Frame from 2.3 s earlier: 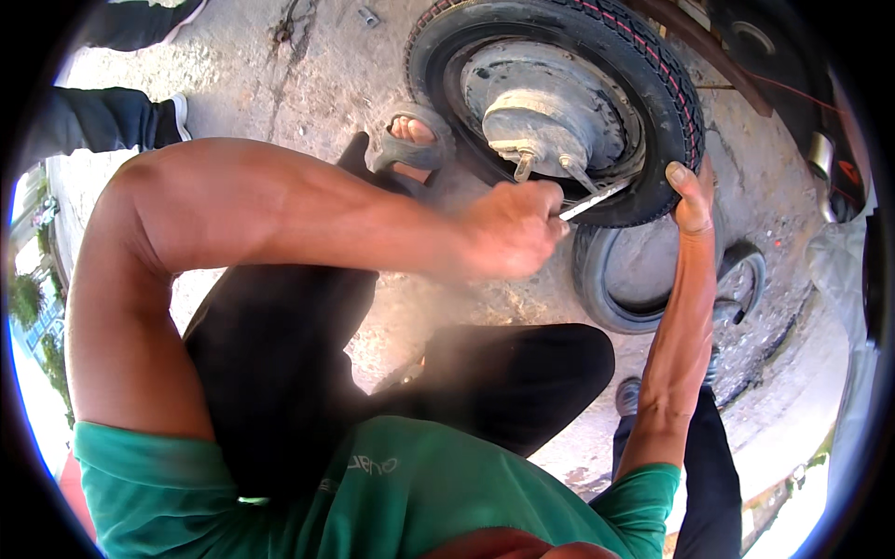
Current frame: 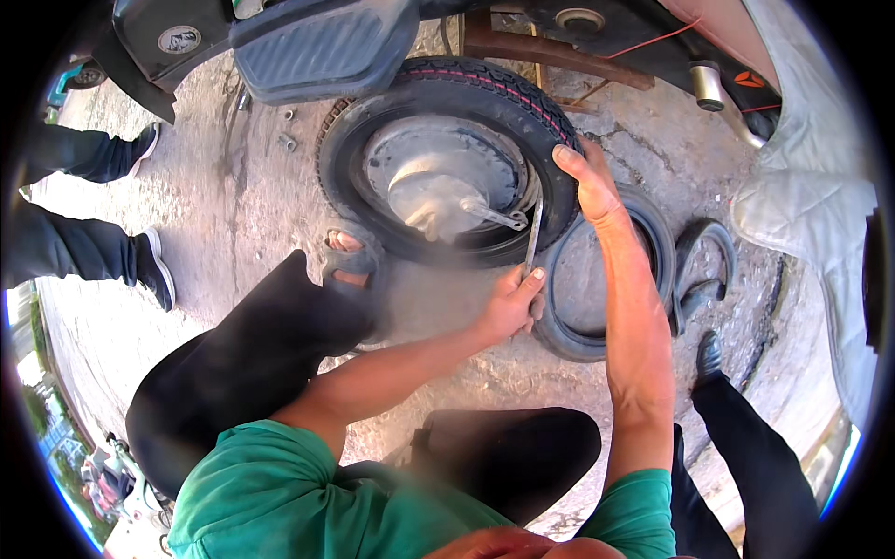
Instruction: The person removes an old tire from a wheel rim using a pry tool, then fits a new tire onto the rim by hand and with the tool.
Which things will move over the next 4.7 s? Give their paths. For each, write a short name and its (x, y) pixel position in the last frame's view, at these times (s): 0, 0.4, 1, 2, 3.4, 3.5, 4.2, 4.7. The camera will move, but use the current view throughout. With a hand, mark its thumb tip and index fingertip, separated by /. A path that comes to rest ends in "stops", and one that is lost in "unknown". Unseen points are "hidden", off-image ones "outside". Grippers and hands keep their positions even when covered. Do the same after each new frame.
metal tire lever: (533, 245) (527, 262) (511, 267) (504, 262) hidden hidden (469, 210) (466, 190)
scooter wheel with red-striped black tire: (447, 162) (446, 166) (447, 173) (447, 178) (466, 179) (479, 178) (488, 182) (463, 193)
left hand: (539, 268)/(541, 290) (524, 309)/(528, 334) (501, 309)/(500, 334) (498, 304)/(479, 309) (397, 202)/(386, 200) (401, 201)/(394, 199) (417, 191)/(409, 182) (416, 173)/(415, 167)
right hand: (552, 151)/(536, 138) (556, 150)/(539, 139) (546, 160)/(536, 142) (541, 171)/(540, 146) (563, 170)/(548, 151) (565, 172)/(550, 152) (566, 181)/(552, 158) (563, 187)/(554, 162)

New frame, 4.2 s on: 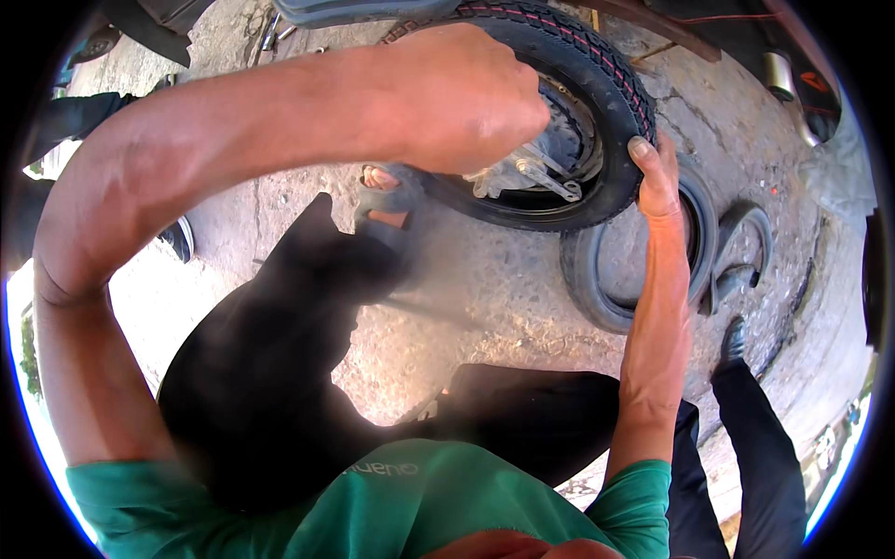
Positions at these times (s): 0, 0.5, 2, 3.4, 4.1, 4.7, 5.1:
metal tire lever: (538, 157) (535, 134) (547, 177) (563, 242) (561, 248) (549, 212) (509, 223)
scooter wheel with red-striped black tire: (548, 129) (521, 137) (526, 119) (503, 123) (500, 117) (494, 102) (497, 104)
left hand: (481, 129)/(471, 118) (479, 110)/(476, 103) (472, 176)/(468, 170) (551, 298)/(541, 313) (565, 293)/(561, 305) (559, 243)/(552, 254) (499, 274)/(486, 273)
right hand: (635, 140)/(616, 113) (633, 146)/(618, 117) (629, 151)/(620, 109) (621, 123)/(605, 95) (606, 118)/(600, 92) (604, 75)/(590, 65) (605, 86)/(591, 77)

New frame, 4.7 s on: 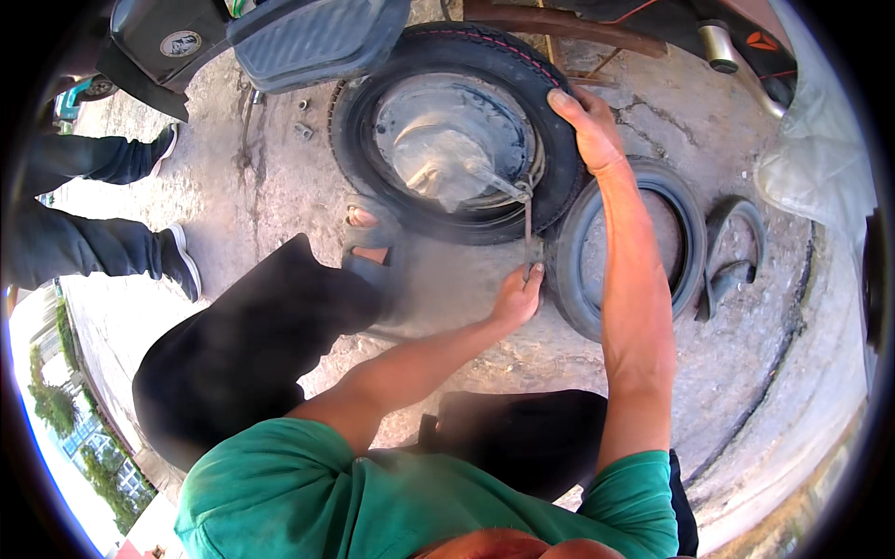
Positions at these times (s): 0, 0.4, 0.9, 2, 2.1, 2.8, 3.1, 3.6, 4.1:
metal tire lever: (529, 238) (489, 252) (395, 212) (444, 225) (440, 224) (447, 221) (456, 219) (449, 222) (462, 217)
scooter wheel with red-striped black tire: (456, 137) (458, 139) (450, 140) (468, 148) (467, 149) (468, 152) (495, 148) (487, 151) (483, 150)
left hand: (540, 267)/(536, 278) (482, 302)/(471, 302) (345, 228)/(352, 213) (384, 243)/(394, 234) (385, 238)/(393, 230) (387, 239)/(408, 225) (398, 239)/(417, 228) (386, 240)/(409, 233) (406, 224)/(419, 215)
right hand: (552, 95)/(544, 88) (552, 105)/(546, 99) (550, 102)/(551, 98) (587, 144)/(577, 132) (591, 143)/(582, 130) (592, 142)/(582, 124) (622, 152)/(612, 139) (620, 145)/(598, 129) (612, 143)/(591, 125)

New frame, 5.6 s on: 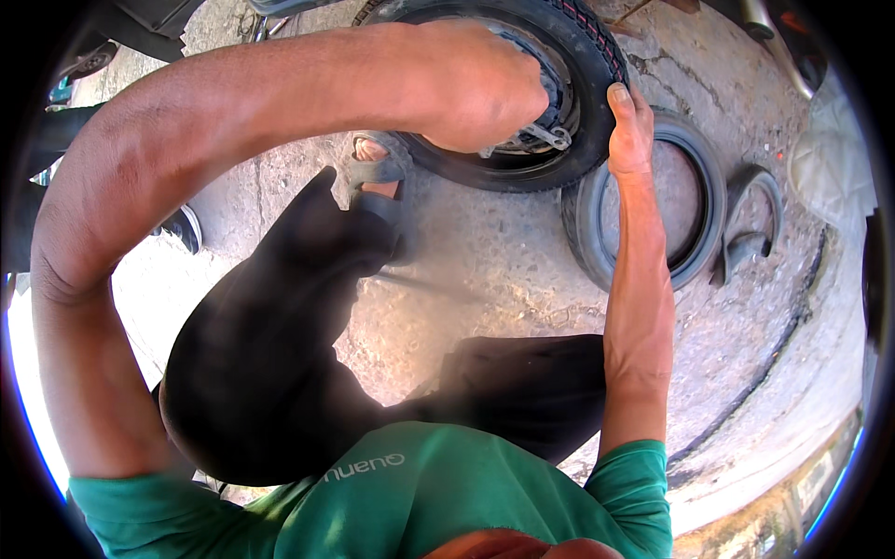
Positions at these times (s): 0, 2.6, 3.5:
metal tire lever: (537, 133) (504, 219) (507, 196)
scooter wheel with red-striped black tire: (545, 87) (472, 89) (460, 76)
left hand: (476, 107)/(475, 108) (494, 265)/(482, 263) (502, 241)/(492, 249)
right hand: (614, 83)/(599, 74) (587, 72)/(586, 63) (567, 39)/(568, 39)

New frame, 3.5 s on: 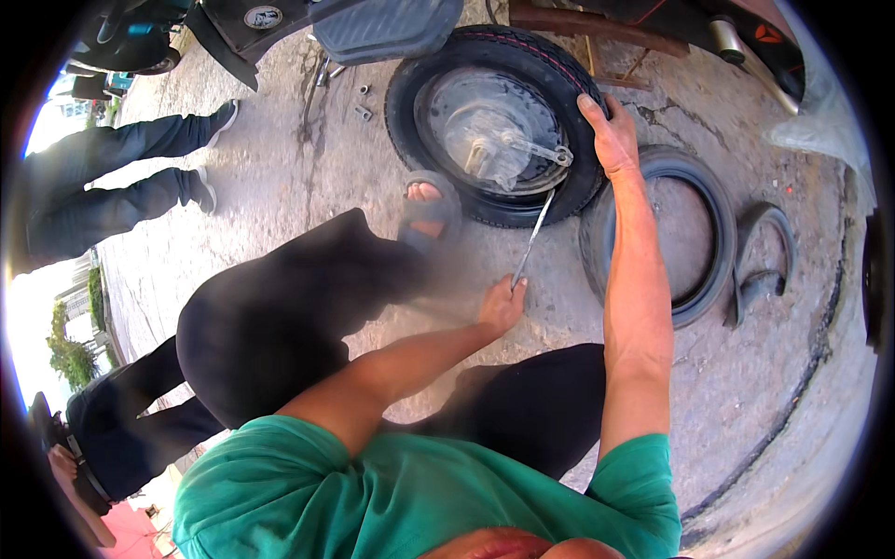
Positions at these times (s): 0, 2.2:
metal tire lever: (533, 240) (473, 207)
left hand: (525, 280)/(517, 289) (440, 225)/(448, 216)
right hand: (580, 96)/(585, 96) (596, 125)/(583, 128)

